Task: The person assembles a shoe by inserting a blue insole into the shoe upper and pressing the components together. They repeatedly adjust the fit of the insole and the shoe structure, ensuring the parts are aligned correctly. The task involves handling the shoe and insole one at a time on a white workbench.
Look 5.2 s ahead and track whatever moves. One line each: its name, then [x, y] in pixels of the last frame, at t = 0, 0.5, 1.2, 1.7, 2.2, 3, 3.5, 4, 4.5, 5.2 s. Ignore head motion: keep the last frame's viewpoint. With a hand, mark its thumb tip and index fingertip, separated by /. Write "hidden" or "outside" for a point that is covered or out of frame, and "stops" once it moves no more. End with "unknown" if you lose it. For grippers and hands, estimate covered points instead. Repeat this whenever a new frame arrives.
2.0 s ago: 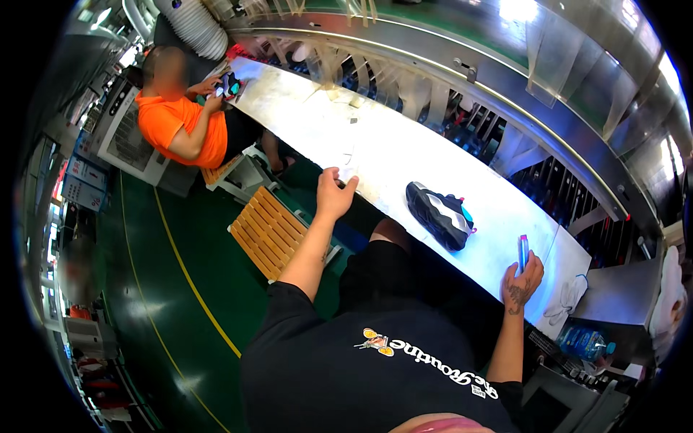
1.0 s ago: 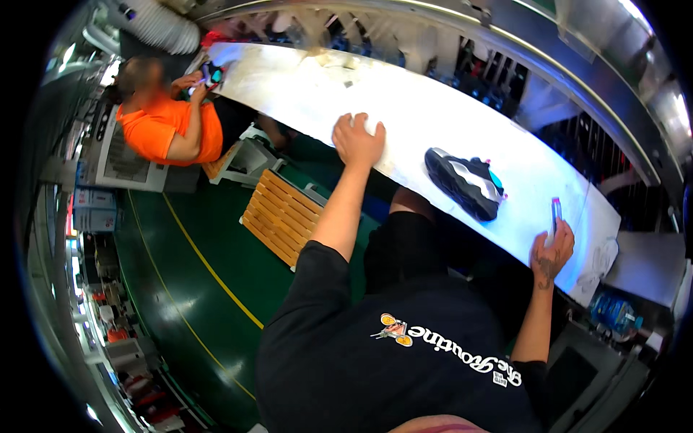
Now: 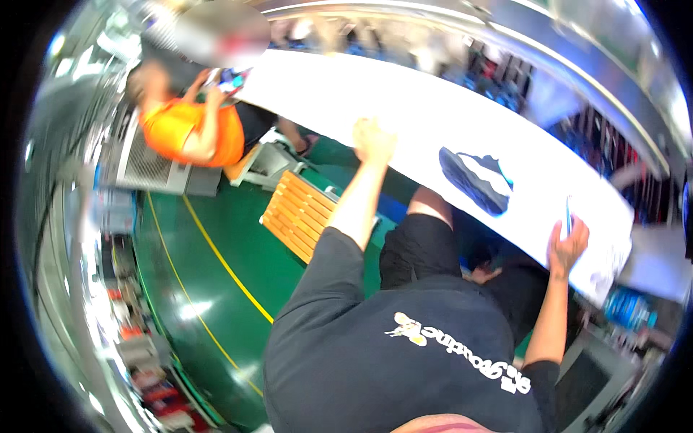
white syringe with blue tip: hidden [191, 80] [320, 100] [381, 111] [517, 177] [523, 168] [506, 141] [501, 130] [498, 138] [508, 161]
left hand: [394, 126]/[375, 118] [400, 121]/[386, 112] [327, 109]/[318, 108] [387, 122]/[383, 126] [485, 186]/[474, 166] [466, 197]/[451, 171] [467, 199]/[456, 170] stops
right hand: [561, 222]/[574, 215] [564, 220]/[577, 212] [564, 227]/[577, 217] [538, 211]/[555, 193] [506, 208]/[506, 195] [511, 188]/[516, 190] stops

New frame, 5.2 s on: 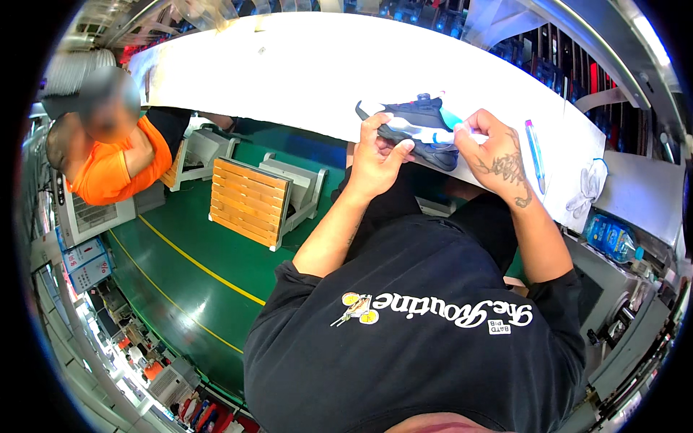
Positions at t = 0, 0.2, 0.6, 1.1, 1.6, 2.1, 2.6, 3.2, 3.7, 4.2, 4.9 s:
black and white sneaker with teal collar: [413, 128] [411, 127] [411, 127] [417, 120] [472, 139] [464, 135] [464, 138] [475, 146] [468, 138] [462, 141] [476, 132]
blue utility knife with pink end: [535, 155] [535, 155] [535, 155] [535, 155] [532, 143] [553, 134] [525, 133] [553, 147] [488, 146] [503, 133] [536, 151]
white syringe with blue tip: [449, 137] [438, 128] [441, 138] [560, 157] [566, 171] stops
left hand: [407, 144]/[387, 116] [406, 143]/[386, 115] [406, 144]/[385, 116] [397, 135]/[396, 98] [452, 155]/[465, 120] [458, 163]/[458, 131] [459, 165]/[468, 124] [459, 169]/[467, 129] [457, 163]/[464, 129] [462, 160]/[435, 122] [470, 155]/[479, 100]
right hand: [459, 130]/[466, 131] [447, 114]/[459, 114] [453, 129]/[456, 136] [560, 157]/[566, 158] [524, 145]/[537, 137] [511, 113]/[511, 123] [489, 104]/[487, 127] [532, 132]/[530, 128] [463, 162]/[491, 119] [489, 136]/[502, 113] [492, 157]/[499, 114]

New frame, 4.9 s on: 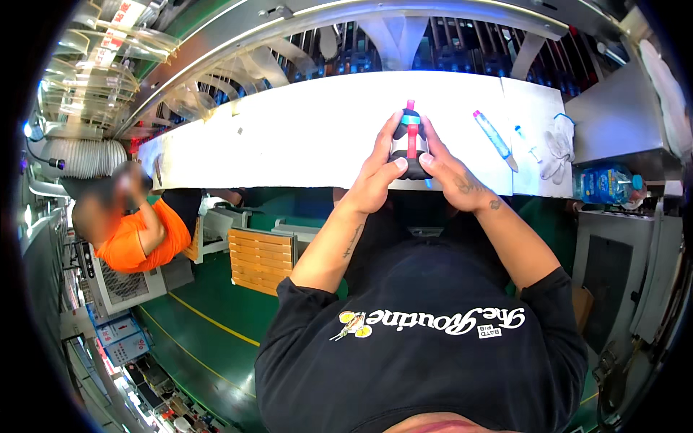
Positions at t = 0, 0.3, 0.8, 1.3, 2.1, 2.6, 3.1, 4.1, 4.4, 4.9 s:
black and white sneaker with teal collar: [410, 143] [427, 149] [447, 107] [405, 168] [405, 172] [423, 131] hidden hidden hidden hidden
black and white shoe upper with red tabs: hidden hidden hidden hidden hidden hidden hidden [331, 106] [331, 161] [345, 136]
left hand: [402, 163]/[399, 115] [425, 175]/[415, 122] [374, 160]/[351, 139] [387, 157]/[367, 128] [386, 161]/[365, 132] [370, 150]/[361, 128] [383, 154]/[375, 144] [319, 115]/[314, 104] [313, 146]/[310, 140] [380, 164]/[341, 131]
right hand: [422, 157]/[426, 118] [428, 163]/[435, 120] [452, 150]/[471, 105] [418, 196]/[444, 148] [432, 199]/[435, 157] [461, 137]/[460, 125] unknown

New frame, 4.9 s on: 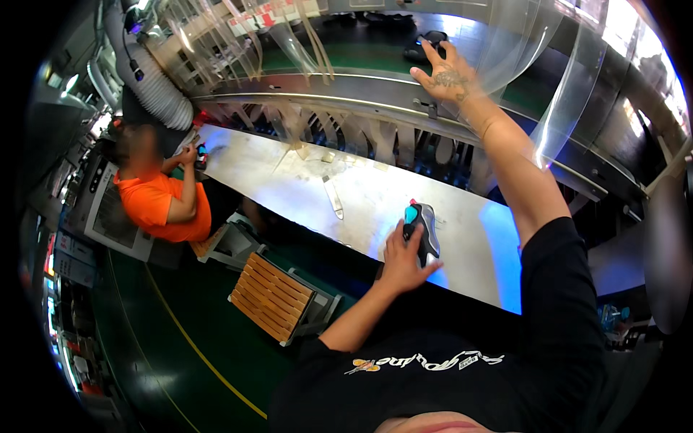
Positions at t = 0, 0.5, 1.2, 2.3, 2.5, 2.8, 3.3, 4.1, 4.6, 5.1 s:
black and white shoe upper with red tabs: [422, 231] [416, 235] [427, 248] [420, 277] [420, 278] [420, 278] [427, 254] [473, 287] stops
black shoe sole: [427, 48] [481, 203] [487, 271] [471, 266] [470, 266] [469, 265] [467, 266] [473, 319] [467, 322] [465, 319]
left hand: [436, 263]/[419, 225] [435, 260]/[408, 228] [462, 295]/[467, 270] [445, 253]/[445, 248] [444, 253]/[445, 249] [445, 254]/[445, 252] [425, 288]/[413, 264] [459, 324]/[457, 307] [461, 329]/[453, 322] [464, 331]/[461, 308]
right hand: [418, 73]/[431, 51] [476, 250]/[473, 238] [476, 278]/[475, 264] [455, 257]/[458, 253] [456, 257]/[458, 253] [455, 256]/[457, 253] [456, 303]/[464, 289] [474, 321]/[477, 316] [469, 325]/[476, 324] [472, 323]/[486, 302]

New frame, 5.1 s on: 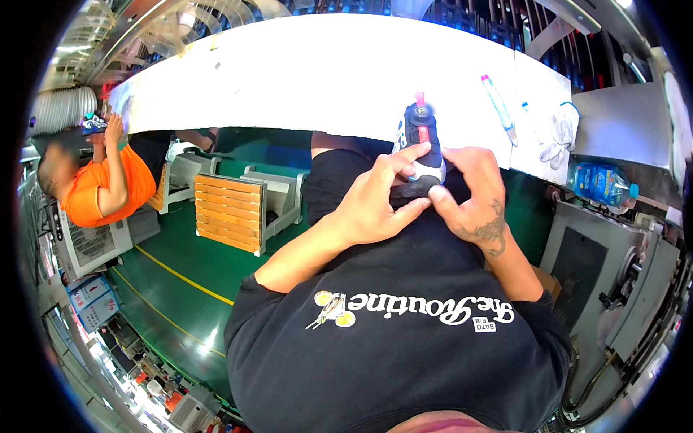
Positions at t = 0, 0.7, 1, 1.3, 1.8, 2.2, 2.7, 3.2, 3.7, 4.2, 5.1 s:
black and white shoe upper with red tabs: [419, 146] [424, 130] [421, 130] [425, 130] [430, 126] [445, 142] [455, 147] [406, 127] [410, 135] [400, 118] [381, 108]
black shoe sole: [414, 191] [433, 175] [433, 174] [439, 172] [445, 166] [444, 175] [453, 180] [403, 164] [400, 181] [386, 159] [368, 138]
left hand: [423, 202]/[408, 171] [426, 191]/[404, 169] [426, 182]/[407, 160] [428, 178]/[413, 155] [434, 178]/[417, 155] [438, 176]/[453, 122] [448, 177]/[460, 128] [398, 164]/[405, 128] [414, 198]/[407, 155] [394, 166]/[382, 124] [369, 144]/[355, 104]
right hand: [431, 190]/[445, 159] [435, 179]/[445, 141] [436, 184]/[447, 144] [437, 173]/[451, 144] [454, 167]/[458, 143] [456, 183]/[464, 151] [468, 178]/[480, 144] [410, 182]/[423, 156] [405, 191]/[427, 170] [382, 170]/[398, 137] [376, 151]/[387, 136]

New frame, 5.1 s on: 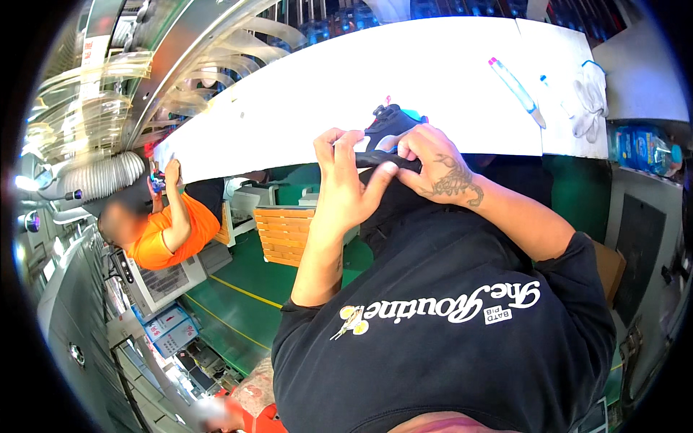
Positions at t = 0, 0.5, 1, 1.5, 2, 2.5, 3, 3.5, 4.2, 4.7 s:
black and white shoe upper with red tabs: [388, 130] [379, 130] [427, 157] [439, 144] [441, 149] [432, 140] [418, 86] [428, 96] [447, 117] [437, 128]
black shoe sole: [384, 160] [374, 152] [417, 179] [413, 167] [423, 183] [428, 178] [415, 115] [429, 126] [416, 135] [408, 136]
left hand: [388, 166]/[361, 133] [385, 149]/[349, 127] [389, 129]/[386, 116] [423, 172]/[407, 130] [428, 179]/[425, 141] [427, 175]/[415, 153] [437, 140]/[406, 91] [446, 149]/[424, 107] [426, 158]/[425, 114] [385, 128]/[401, 100]
right hand: [398, 170]/[403, 153] [392, 150]/[403, 125] [439, 124]/[433, 117] [441, 73]/[441, 83] [432, 94]/[436, 101] [413, 100]/[423, 99] [436, 144]/[431, 104] [446, 140]/[450, 113] [453, 128]/[448, 81] [423, 150]/[442, 106]

